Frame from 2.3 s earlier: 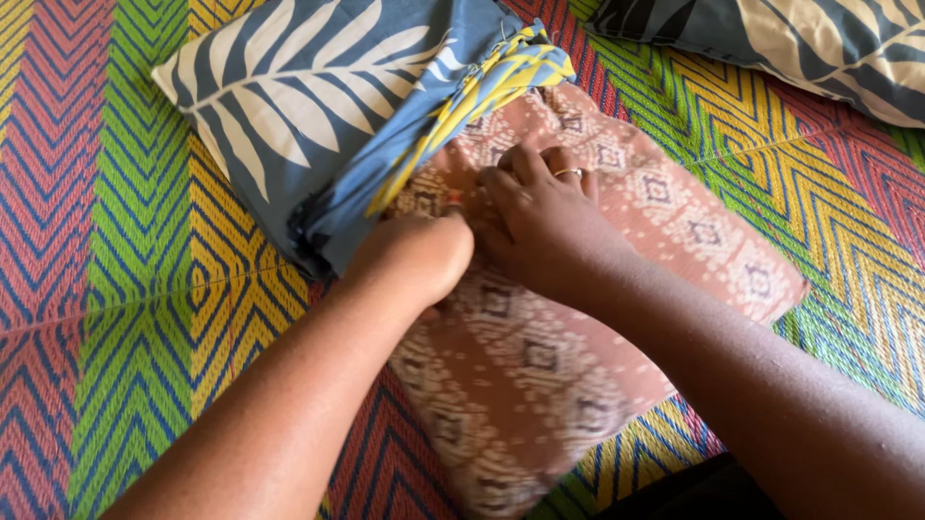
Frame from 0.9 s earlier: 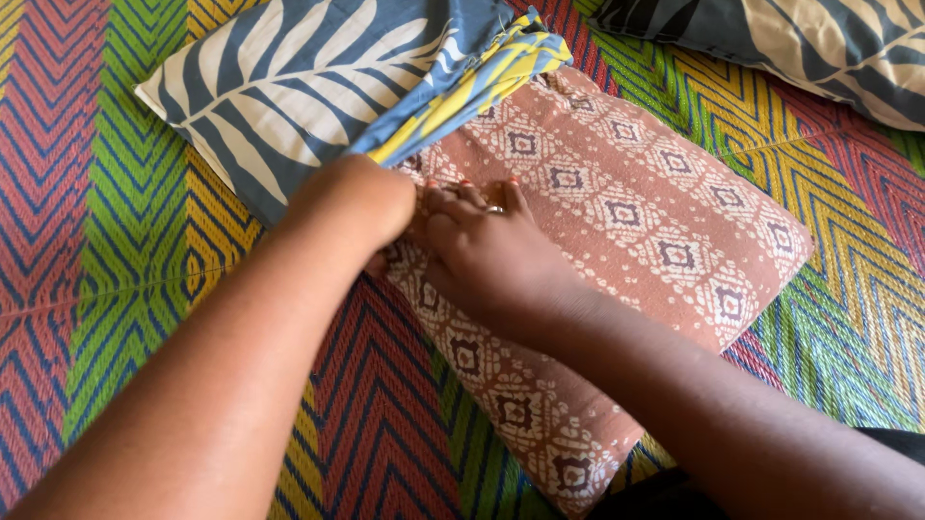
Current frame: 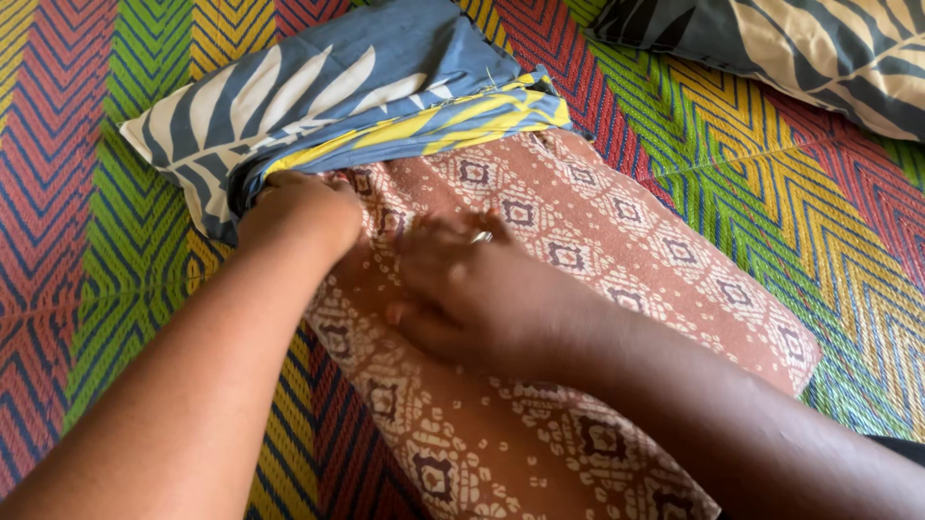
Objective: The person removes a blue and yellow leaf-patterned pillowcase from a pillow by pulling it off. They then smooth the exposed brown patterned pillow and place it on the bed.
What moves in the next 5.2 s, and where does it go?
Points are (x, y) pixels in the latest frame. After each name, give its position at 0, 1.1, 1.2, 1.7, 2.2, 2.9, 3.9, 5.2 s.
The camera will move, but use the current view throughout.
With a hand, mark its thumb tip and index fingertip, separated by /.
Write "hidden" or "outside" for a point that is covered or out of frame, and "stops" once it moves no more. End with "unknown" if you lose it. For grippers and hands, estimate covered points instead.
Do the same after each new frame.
blue and yellow leaf-patterned pillowcase: (347, 108) (332, 67) (334, 43) (440, 89) (437, 165) (441, 108) (434, 134) (442, 101)
brown patterned pillow: (542, 325) (518, 329) (521, 314) (576, 369) (546, 390) (526, 347) (505, 350) (499, 344)
left hand: (344, 181)/(278, 192) (361, 197)/(249, 127) (335, 162)/(251, 110) (348, 185)/(326, 142) (489, 270)/(403, 215) (538, 308)/(442, 172) (434, 228)/(357, 221) (385, 186)/(305, 159)
right hand: (405, 320)/(392, 278) (544, 201)/(569, 131) (573, 176)/(586, 99) (668, 174)/(679, 162) (586, 300)/(577, 269) (540, 152)/(581, 131) (560, 203)/(586, 184) (550, 165)/(618, 130)

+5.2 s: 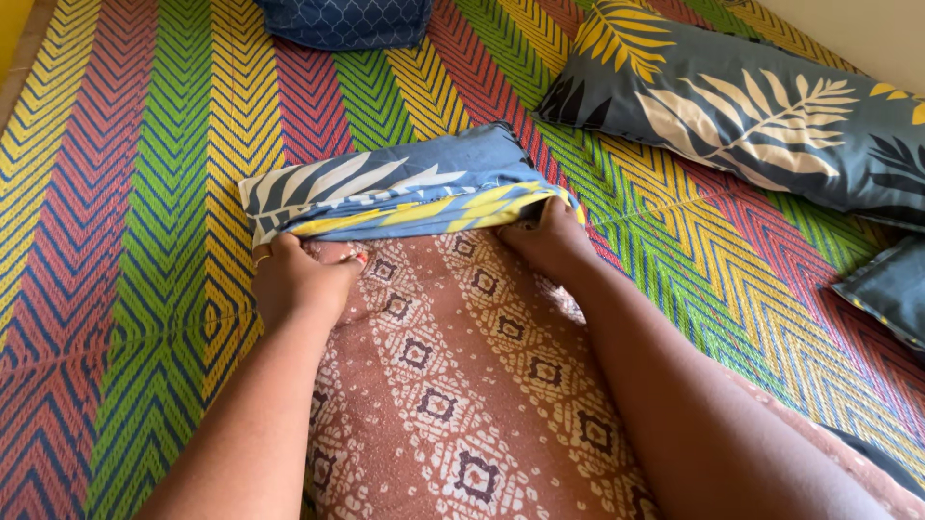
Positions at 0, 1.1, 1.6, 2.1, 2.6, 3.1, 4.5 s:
blue and yellow leaf-patterned pillowcase: (405, 191) (394, 161) (392, 186) (388, 188) (393, 191) (391, 162) (391, 186)
brown patterned pillow: (470, 390) (457, 364) (465, 374) (463, 380) (467, 382) (456, 367) (467, 396)
left hand: (361, 262)/(292, 246) (301, 235)/(305, 230) (306, 249)/(283, 254) (299, 248)/(250, 272) (300, 266)/(304, 269) (294, 262)/(308, 259) (393, 250)/(382, 231)
right hand: (498, 234)/(550, 201) (510, 198)/(508, 152) (510, 216)/(508, 179) (494, 178)/(520, 174) (500, 187)/(503, 183) (508, 185)/(526, 123) (398, 268)/(402, 208)

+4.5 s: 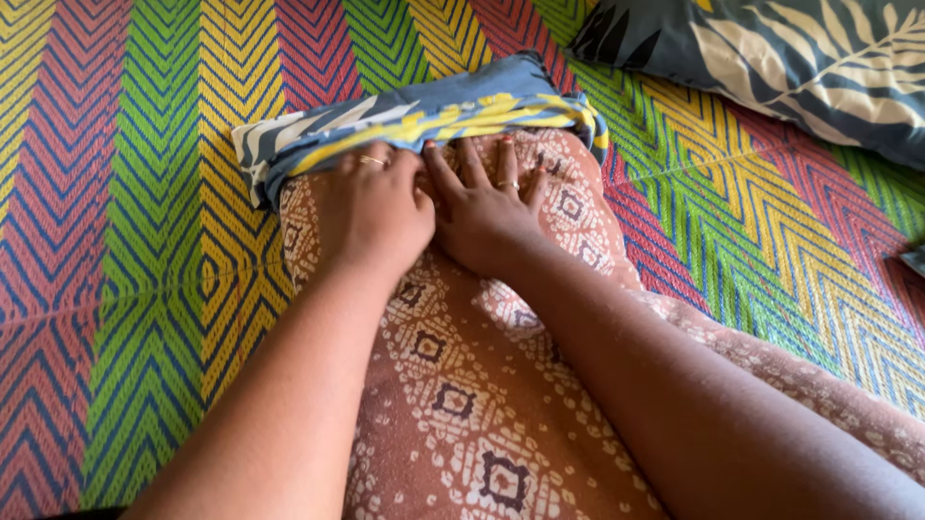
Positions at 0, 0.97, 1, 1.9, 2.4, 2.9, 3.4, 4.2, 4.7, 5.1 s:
blue and yellow leaf-patterned pillowcase: (419, 118) (434, 106) (435, 106) (435, 112) (457, 113) (395, 92) outside hidden hidden hidden
brown patterned pillow: (484, 354) (509, 365) (509, 367) (560, 353) (599, 350) (584, 355) (592, 346) (510, 274) (510, 274) hidden
left hand: (416, 192)/(406, 169) (334, 125)/(326, 151) (334, 120)/(327, 153) (352, 145)/(357, 176) (312, 134)/(311, 122) (300, 101)/(259, 53) (350, 35)/outside unknown
right hand: (420, 212)/(429, 146) (352, 268)/(391, 183) (338, 269)/(389, 187) (361, 267)/(367, 241) (401, 250)/(401, 232) (399, 330)/(397, 300) (372, 291)/(400, 237) outside unknown

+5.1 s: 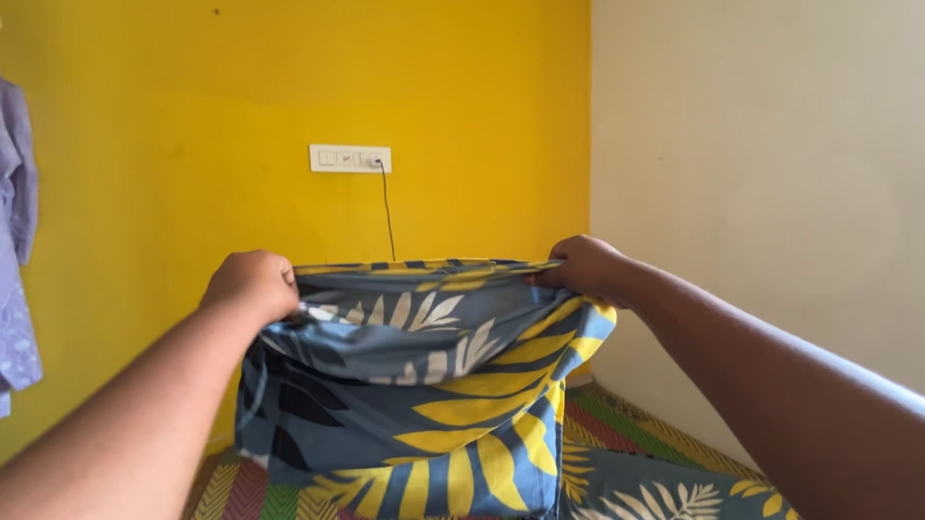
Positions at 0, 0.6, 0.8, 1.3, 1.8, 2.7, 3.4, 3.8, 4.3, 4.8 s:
blue and yellow leaf-patterned pillowcase: (412, 387) (409, 381) (417, 366) (442, 351) (408, 349) (412, 356) (429, 370) (452, 365) (443, 366) (442, 361)
left hand: (292, 308)/(290, 297) (247, 289)/(249, 285) (277, 291)/(276, 293) (294, 255)/(299, 268) (240, 247)/(234, 238) (286, 258)/(293, 272) (290, 242)/(292, 241) (271, 250)/(296, 217) (288, 283)/(311, 252) (339, 251)/(311, 252)
right hand: (527, 285)/(544, 279) (569, 250)/(567, 253) (588, 244)/(587, 244) (578, 222)/(594, 223) (587, 260)/(618, 258) (592, 239)/(598, 251) (618, 182)/(598, 188) (608, 201)/(598, 174) (627, 180)/(620, 191) (631, 185)/(622, 196)

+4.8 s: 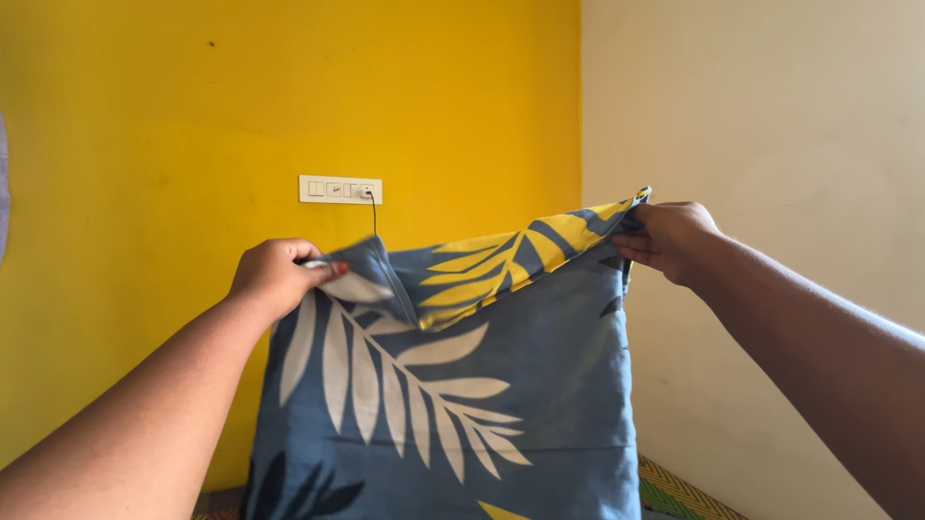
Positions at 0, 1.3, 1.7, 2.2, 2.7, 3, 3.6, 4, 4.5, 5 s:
blue and yellow leaf-patterned pillowcase: (451, 383) (463, 386) (469, 394) (496, 418) (486, 453) (472, 453) (466, 405) (469, 418) (487, 426) (559, 423)
left hand: (349, 272)/(320, 272) (287, 228)/(293, 234) (275, 223)/(284, 228) (338, 232)/(332, 249) (361, 346)/(360, 346) (356, 336)/(361, 343) (362, 292)/(357, 272) (373, 306)/(362, 312) (377, 301)/(367, 304) (436, 287)/(444, 290)
right hand: (635, 209)/(626, 219) (618, 228)/(626, 235) (620, 218)/(614, 223) (610, 218)/(610, 271) (574, 326)/(570, 325) (550, 329)/(546, 342) (525, 326)/(520, 311) (535, 302)/(544, 312) (562, 293)/(566, 303) (651, 292)/(650, 293)

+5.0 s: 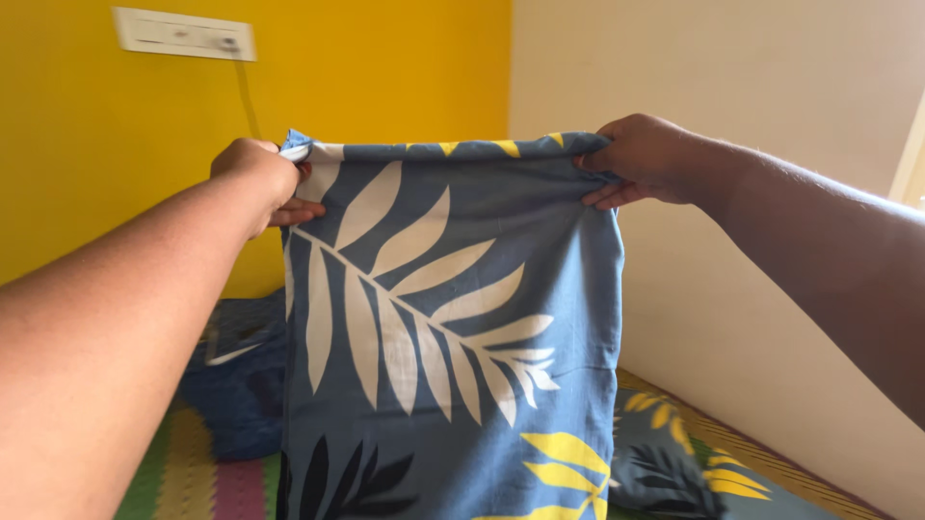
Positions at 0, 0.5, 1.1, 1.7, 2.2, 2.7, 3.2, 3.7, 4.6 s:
blue and yellow leaf-patterned pillowcase: (451, 339) (699, 338) (827, 444) outside outside stops
left hand: (286, 160)/(301, 165) (494, 149)/(506, 163) (638, 256)/(648, 262) (660, 349)/(653, 331) (646, 372)/(625, 307) (613, 347)/(585, 277) (497, 319)/(469, 247) (330, 349)/(313, 265) (224, 449)/(218, 366)
right hand: (580, 163)/(578, 167) (828, 149)/(823, 154) outside outside (924, 402)/(899, 384) (821, 371)/(816, 332) (689, 327)/(691, 288) (519, 333)/(527, 296) (371, 423)/(384, 381)

